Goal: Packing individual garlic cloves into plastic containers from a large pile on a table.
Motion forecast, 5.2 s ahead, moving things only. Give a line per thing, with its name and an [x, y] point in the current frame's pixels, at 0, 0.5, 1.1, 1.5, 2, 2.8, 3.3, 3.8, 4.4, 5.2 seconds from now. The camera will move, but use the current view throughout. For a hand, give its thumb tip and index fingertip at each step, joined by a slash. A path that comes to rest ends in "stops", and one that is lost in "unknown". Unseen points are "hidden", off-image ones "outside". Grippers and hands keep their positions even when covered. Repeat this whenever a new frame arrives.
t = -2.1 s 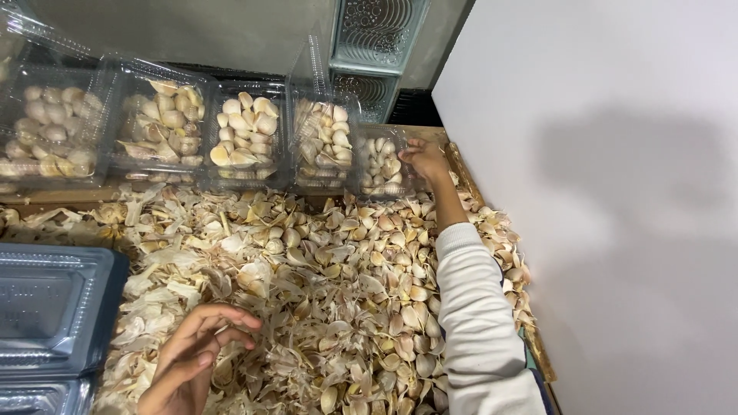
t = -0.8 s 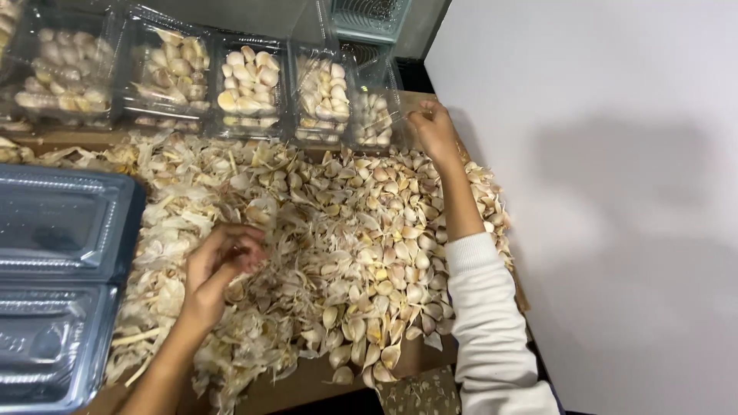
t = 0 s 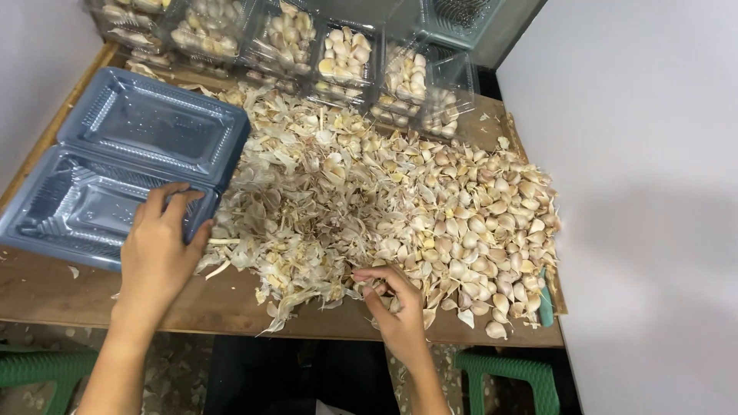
open clear plastic clamshell: [135, 168] [150, 195] [161, 194] [165, 191] [175, 185] [180, 187] [352, 193] [383, 188] [377, 181] [375, 192]
left hand: [208, 225]/[197, 196] [220, 250]/[216, 227] [218, 244]/[208, 260] [216, 236]/[208, 240] [227, 222]/[213, 233] [229, 220]/[219, 217] [316, 208]/[318, 192] [331, 197]/[325, 122] [318, 200]/[315, 128] [323, 208]/[318, 139]
right hand: [364, 288]/[357, 273] [365, 318]/[353, 307] [312, 302]/[295, 281] [258, 274]/[228, 245] [270, 264]/[244, 227] [259, 258]/[257, 221] [391, 194]/[369, 178] [449, 179]/[413, 182] [532, 245]/[516, 238] [471, 341]/[476, 323]

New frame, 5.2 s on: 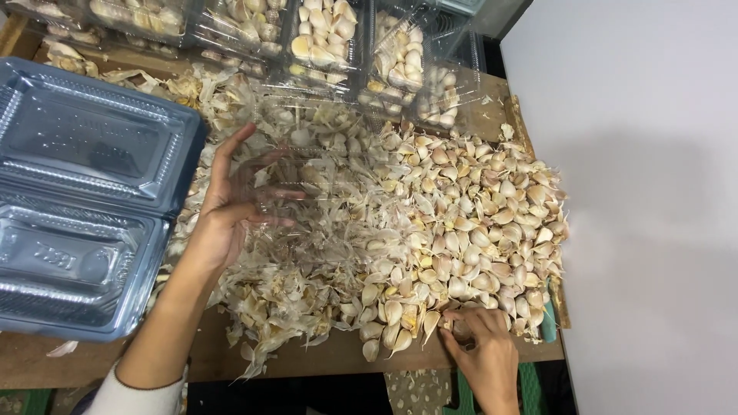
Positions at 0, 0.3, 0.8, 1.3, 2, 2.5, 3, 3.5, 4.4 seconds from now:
open clear plastic clamshell: [323, 190] [319, 189] [326, 197] [328, 205] [324, 191] [322, 191] [330, 192] stops
slender yellowish garlic clove: [460, 327] [459, 304] [380, 220] [382, 224] hidden hidden hidden hidden hidden
ivory garlic clove: hidden hidden hidden hidden [371, 345] [371, 339] [370, 328] [350, 345] [404, 259]
left hand: [264, 208]/[247, 123] [267, 211]/[222, 120] [275, 228]/[272, 138] [279, 220]/[290, 148] [262, 197]/[258, 134] [261, 200]/[260, 137] [271, 202]/[268, 138] stops
right hand: [444, 332]/[448, 313] [458, 319]/[466, 301] [379, 226]/[385, 209] [379, 228]/[390, 210] [399, 338]/[384, 331] [373, 351]/[367, 342] [369, 340]/[375, 329] [352, 336]/[354, 323] [393, 269]/[396, 259]

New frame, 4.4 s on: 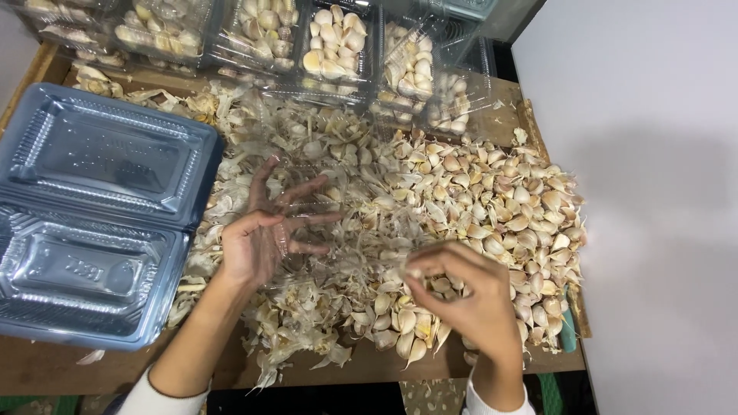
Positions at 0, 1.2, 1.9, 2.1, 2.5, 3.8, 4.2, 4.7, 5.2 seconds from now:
open clear plastic clamshell: [341, 204] [356, 206] [346, 205] [343, 207] [342, 208] [344, 208] [348, 207] stops
large pointed garlic clove: hidden [553, 202] [481, 174] [423, 191] [398, 248] [385, 258] [386, 265] [386, 251] [387, 254]
left hand: [283, 217]/[278, 153] [295, 212]/[294, 154] [291, 220]/[294, 160] [291, 220]/[291, 159] [293, 219]/[289, 157] [292, 219]/[292, 162] [293, 217]/[292, 159] [295, 220]/[294, 159] [295, 224]/[287, 166]
right hand: [402, 282]/[405, 272] [549, 203]/[553, 191] [470, 184]/[475, 165] [413, 206]/[412, 189] [390, 259]/[393, 238] [397, 263]/[390, 257] [406, 257]/[388, 258] [486, 216]/[475, 206] [509, 221]/[506, 210]

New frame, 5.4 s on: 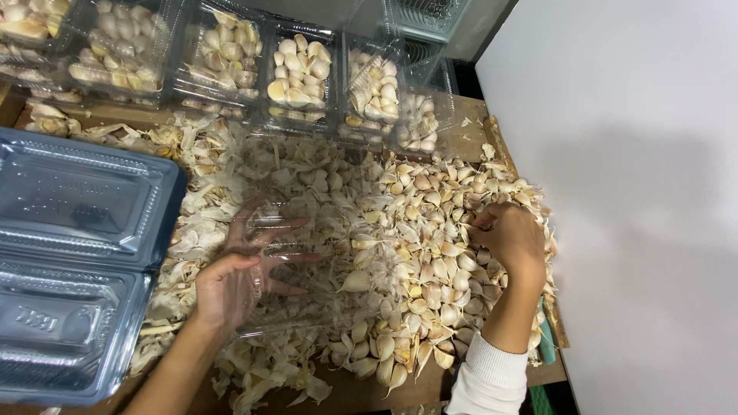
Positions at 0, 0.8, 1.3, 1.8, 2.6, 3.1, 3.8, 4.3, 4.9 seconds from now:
large pointed garlic clove: [356, 281] [354, 280] [351, 278] [349, 278] [349, 282] [342, 290] [351, 295] [347, 286] [348, 284]
pale pinkish garlic clove: hidden hidden [468, 235] [430, 227] [362, 267] [361, 265] stops
right hand: [475, 238]/[476, 229] [475, 235]/[470, 220] [467, 245]/[469, 236] [430, 241]/[416, 220] [380, 287]/[352, 288] [363, 281]/[343, 274] [364, 290]/[358, 288] [473, 263]/[467, 256] [467, 269]/[467, 260]

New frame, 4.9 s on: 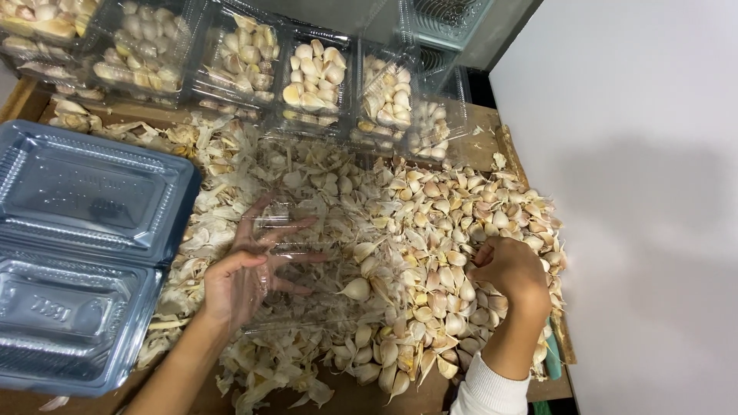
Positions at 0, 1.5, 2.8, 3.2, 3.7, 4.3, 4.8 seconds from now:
small cream garlic clove: [474, 266] [367, 266] [362, 254] [372, 257] [368, 254] [368, 256] hidden
plump white garlic clove: hidden hidden hidden hidden [449, 272] [444, 242] [354, 274]
left hand: [267, 258]/[271, 193] [265, 261]/[264, 201] [268, 260]/[268, 221] [270, 269]/[280, 210] [262, 260]/[272, 201] [264, 271]/[277, 210] [276, 260]/[279, 196]
right hand: [475, 279]/[475, 269] [367, 274]/[356, 262] [373, 269]/[350, 262] [404, 250]/[390, 248] [447, 292]/[447, 272] [441, 262]/[445, 237] [347, 283]/[356, 265]

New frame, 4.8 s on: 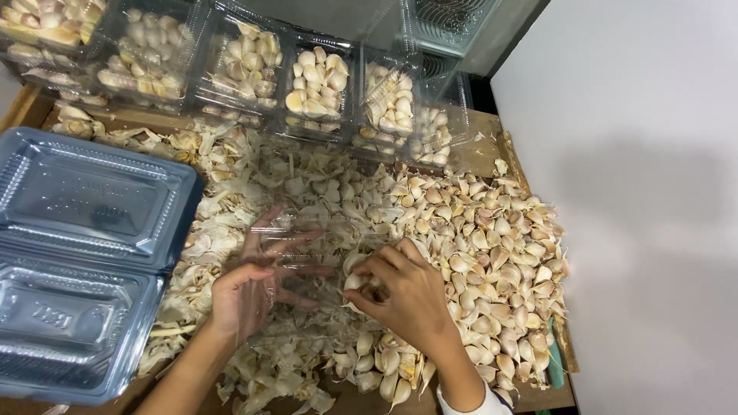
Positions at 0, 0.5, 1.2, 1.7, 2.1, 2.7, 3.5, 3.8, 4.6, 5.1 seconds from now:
open clear plastic clamshell: [327, 247] [328, 246] [329, 244] [329, 246] [325, 245] [327, 247] [324, 246] [325, 247] [287, 221] [287, 216]
slender yellowish garlic clove: [354, 261] [353, 260] [353, 259] [353, 261] [350, 261] [350, 261] [348, 261] [348, 261] [314, 229] [312, 226]
large pointed garlic clove: hidden hidden [363, 299] [363, 301] [360, 299] [358, 303] [351, 307] [344, 297] [325, 272] [324, 269]
pale pinkish garlic clove: hidden hidden [381, 279] [379, 279] [376, 277] hidden hidden hidden [344, 240] [343, 238]
small cream garlic clove: hidden hidden [372, 261] [371, 262] [368, 260] [367, 261] [365, 260] [356, 250] [332, 225] [332, 222]
plump white garlic clove: [355, 281] [359, 284] [361, 281] [360, 281] [357, 280] [356, 280] [356, 281] [347, 272] [324, 248] [324, 244]
left hand: [277, 268]/[281, 204] [271, 265]/[278, 210] [270, 265]/[278, 220] [275, 267]/[285, 208] [270, 265]/[281, 206] [272, 264]/[279, 205] [272, 265]/[279, 205] [269, 263]/[276, 204] [222, 252]/[224, 186] [221, 251]/[223, 187]
right hand: [348, 290]/[357, 272] [352, 287]/[356, 277] [477, 259]/[479, 226] [480, 251]/[480, 233] [502, 239]/[506, 215] [357, 313]/[348, 299] [377, 310]/[350, 308] [325, 329]/[315, 307] [413, 239]/[396, 219] [389, 227]/[384, 213]

